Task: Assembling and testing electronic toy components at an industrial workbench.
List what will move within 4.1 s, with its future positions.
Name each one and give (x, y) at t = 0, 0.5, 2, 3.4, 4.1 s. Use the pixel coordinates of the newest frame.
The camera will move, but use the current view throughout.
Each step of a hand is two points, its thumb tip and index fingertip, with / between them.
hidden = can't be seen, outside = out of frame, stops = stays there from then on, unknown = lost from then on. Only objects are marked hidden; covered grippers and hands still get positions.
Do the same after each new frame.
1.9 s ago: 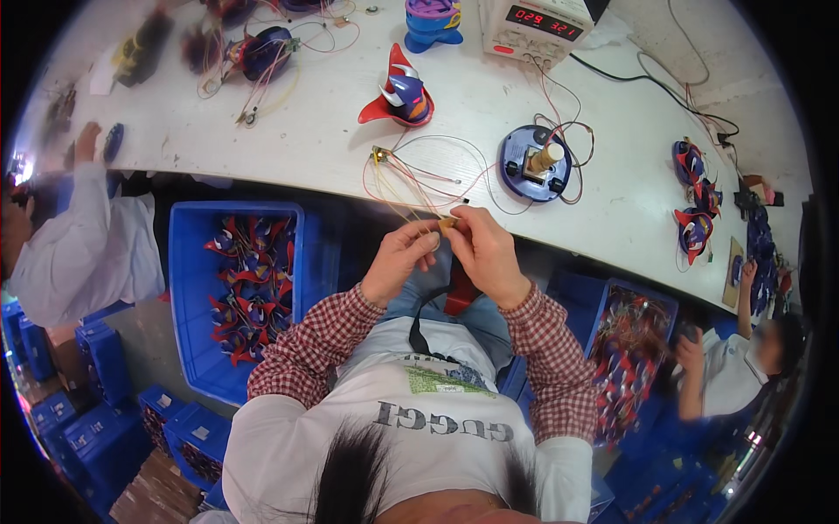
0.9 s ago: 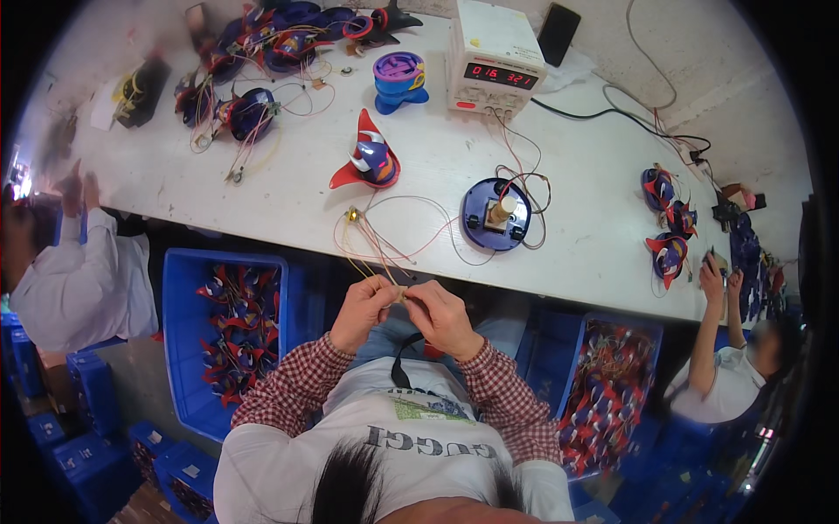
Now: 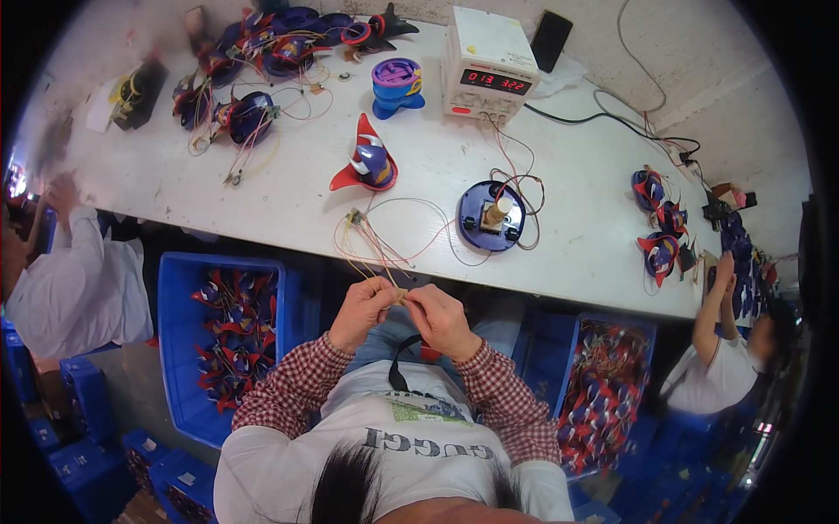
purple toy figure with red cape: (370, 162) (370, 162) (370, 162) (392, 149) (479, 182)
wire harness with small circuit boards: (379, 254) (380, 253) (377, 218) (395, 218) (474, 250)
wired test probe with white cap: (497, 212) (497, 212) (498, 222) (579, 232) (579, 232)
left hand: (396, 293)/(395, 298) (398, 293)/(396, 300) (499, 241)/(486, 174) (392, 184)/(380, 127) (475, 207)/(480, 184)
right hand: (411, 304)/(409, 296) (412, 305)/(408, 297) (489, 222)/(499, 212) (352, 210)/(343, 191) (519, 208)/(524, 205)

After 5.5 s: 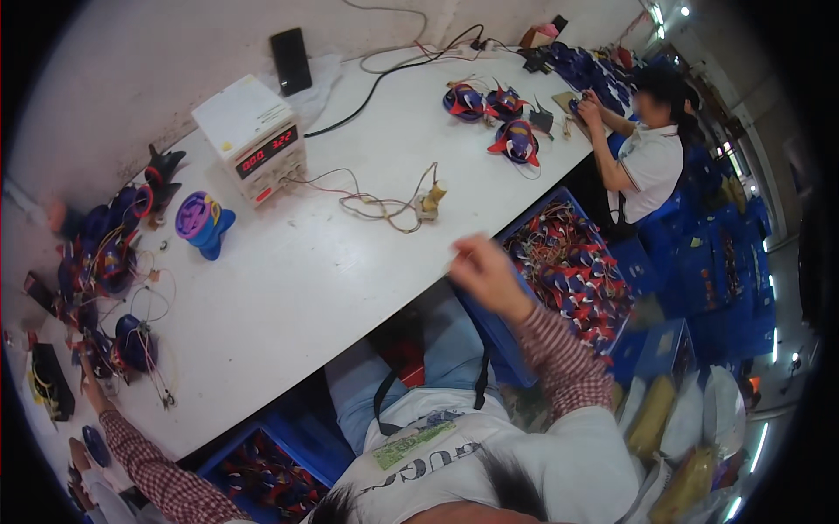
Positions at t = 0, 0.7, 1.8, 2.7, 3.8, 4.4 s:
wired test probe with white cap: (430, 200) (430, 200) (430, 200) (440, 196) (380, 266) (379, 267)
purple toy figure with red cape: (516, 141) (516, 141) (255, 334) (228, 307) stops
round blue toy base: (519, 140) (513, 152) (443, 273) (376, 257) (372, 268) (371, 268)
wire harness with small circuit boards: hidden hidden (327, 339) (269, 288) (262, 314) (262, 314)
left hand: (98, 342)/(96, 335) (476, 264)/(464, 221) (258, 351)/(244, 308) (310, 291)/(292, 267) (345, 271)/(336, 262) (347, 274)/(337, 267)
right hand: (459, 262)/(460, 245) (525, 151)/(523, 152) (466, 265)/(458, 267) (422, 202)/(429, 175) (384, 271)/(375, 262) (386, 273)/(379, 262)

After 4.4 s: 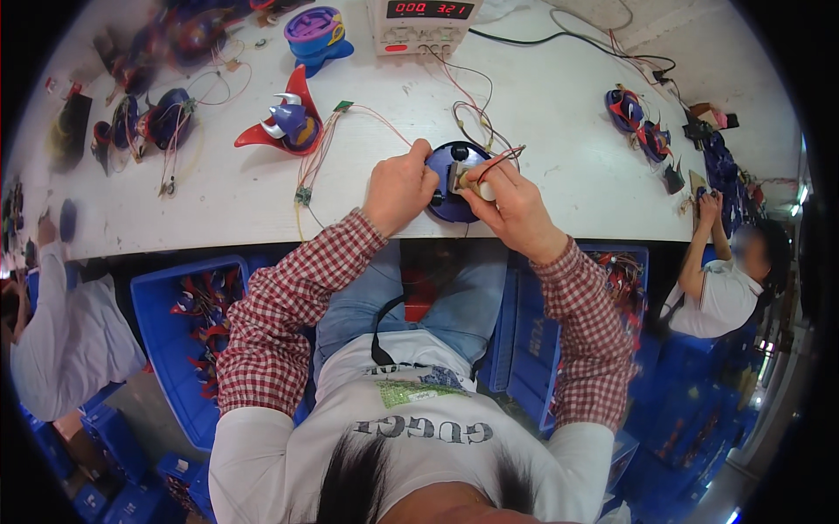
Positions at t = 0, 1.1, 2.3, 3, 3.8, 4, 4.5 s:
wire harness with small circuit boards: (320, 151) (320, 151) (309, 175) (311, 184) (316, 182) stops
left hand: (428, 171)/(424, 158) (431, 169)/(423, 157) (298, 209)/(287, 194) (290, 202)/(284, 192) stops
right hand: (471, 194)/(473, 178) (468, 194)/(475, 177) (347, 153)/(352, 154) (361, 200)/(352, 197) (371, 187)/(362, 187) stops

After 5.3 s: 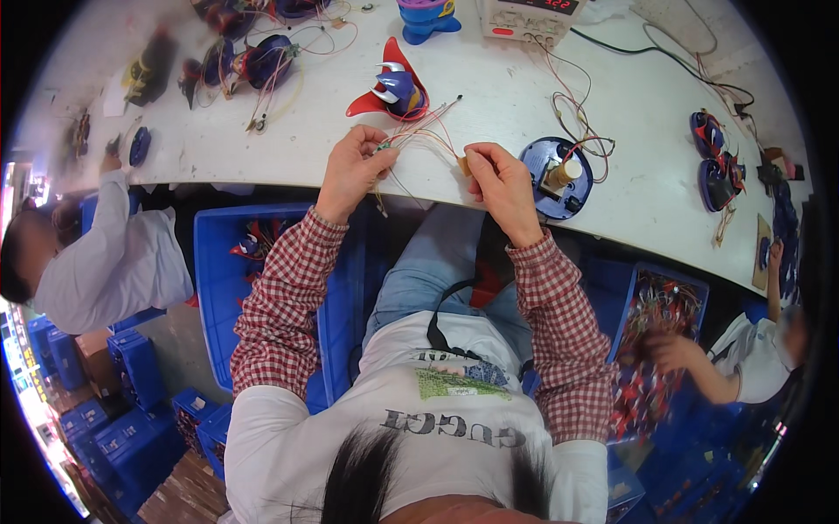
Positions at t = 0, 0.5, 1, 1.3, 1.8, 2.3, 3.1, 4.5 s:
wire harness with small circuit boards: (422, 136) (421, 146) (417, 151) (417, 150) (418, 152) (422, 153) (428, 140) (415, 161)
left hand: (394, 150)/(389, 140) (441, 180)/(440, 183) (455, 190)/(457, 200) (458, 198)/(460, 206) (455, 194)/(456, 204) (461, 205)/(459, 214) (397, 155)/(393, 146) (390, 256)/(397, 242)
right hand: (471, 157)/(464, 154) (471, 165)/(460, 163) (470, 200)/(470, 183) (468, 205)/(468, 190) (474, 212)/(471, 197) (473, 205)/(472, 196) (421, 188)/(427, 181) (422, 133)/(422, 159)

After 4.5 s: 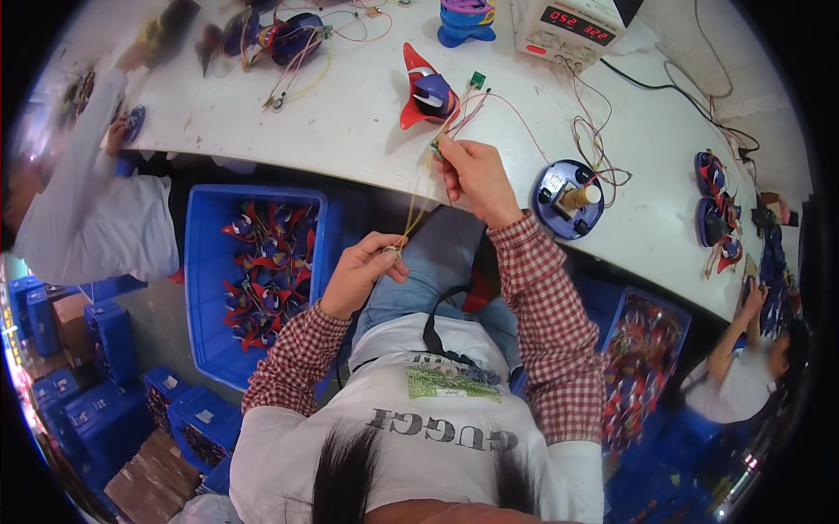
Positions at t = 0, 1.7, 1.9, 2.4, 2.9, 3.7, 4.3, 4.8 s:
wired test probe with white cap: (578, 198) (578, 198) (578, 198) (578, 198) (578, 198) (574, 193) (651, 202) (646, 205)
wire harness with small circuit boards: (433, 164) (465, 159) (472, 154) (469, 154) (466, 153) (490, 122) stops
left hand: (395, 255)/(403, 242) (466, 192)/(469, 196) (471, 194)/(471, 202) (460, 196)/(463, 204) (459, 188)/(463, 197) (537, 219)/(543, 162) (540, 246)/(547, 185) (453, 119)/(400, 72)
right hand: (444, 136)/(440, 163) (481, 209)/(486, 204) (495, 214)/(501, 203) (480, 213)/(484, 203) (478, 206)/(480, 195) (565, 207)/(586, 189) (652, 198)/(659, 196) (490, 190)/(503, 152)

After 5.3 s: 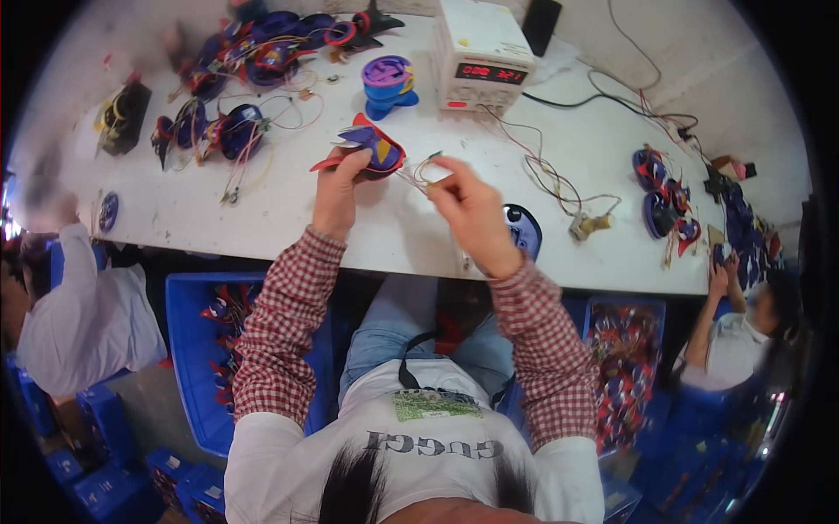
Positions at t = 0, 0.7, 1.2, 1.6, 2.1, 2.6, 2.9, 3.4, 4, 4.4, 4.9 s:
purple toy figure with red cape: (371, 149) (497, 227) (156, 208) (149, 167) (154, 169) (161, 172) (161, 172) (161, 172) (161, 172) (161, 172) hidden
round blue toy base: (518, 233) (508, 244) (168, 209) (156, 180) (164, 176) (177, 170) (177, 170) (177, 170) (177, 170) (177, 170) hidden
wire harness with small circuit boards: (427, 177) (445, 227) hidden hidden hidden hidden hidden hidden hidden hidden hidden
red-caped purple toy on blue base: (649, 168) (649, 168) (649, 168) (649, 168) (649, 168) (638, 153) (596, 129) (585, 127) stops
red-caped purple toy on blue base: (675, 196) (675, 196) (675, 196) (675, 196) (675, 196) (660, 173) (624, 149) (627, 161) stops
black toy body with red rim: (659, 214) (659, 214) (659, 214) (659, 214) (659, 214) (639, 208) (597, 188) (592, 183) (628, 168) (692, 163) (611, 220)
round blue toy base: (654, 219) (654, 219) (654, 219) (654, 219) (654, 219) (630, 217) (584, 199) (577, 192) (570, 186) (686, 204) (734, 299)
left hand: (378, 160)/(367, 140) (496, 248)/(491, 208) (188, 241)/(205, 234) (147, 178)/(152, 178) (593, 181)/(612, 146) (625, 208)/(642, 177) (574, 184)/(595, 152) (580, 196)/(599, 169) (614, 179)/(643, 162) (674, 167)/(702, 149) (567, 231)/(613, 172)
right hand: (435, 191)/(435, 170) (525, 215)/(531, 197) (378, 274)/(380, 253) (608, 240)/(613, 223) (687, 194)/(698, 192) (648, 166)/(659, 165) (606, 142)/(620, 136) (616, 182)/(612, 181) (591, 167)/(594, 152) (698, 215)/(695, 212) (732, 309)/(730, 296)

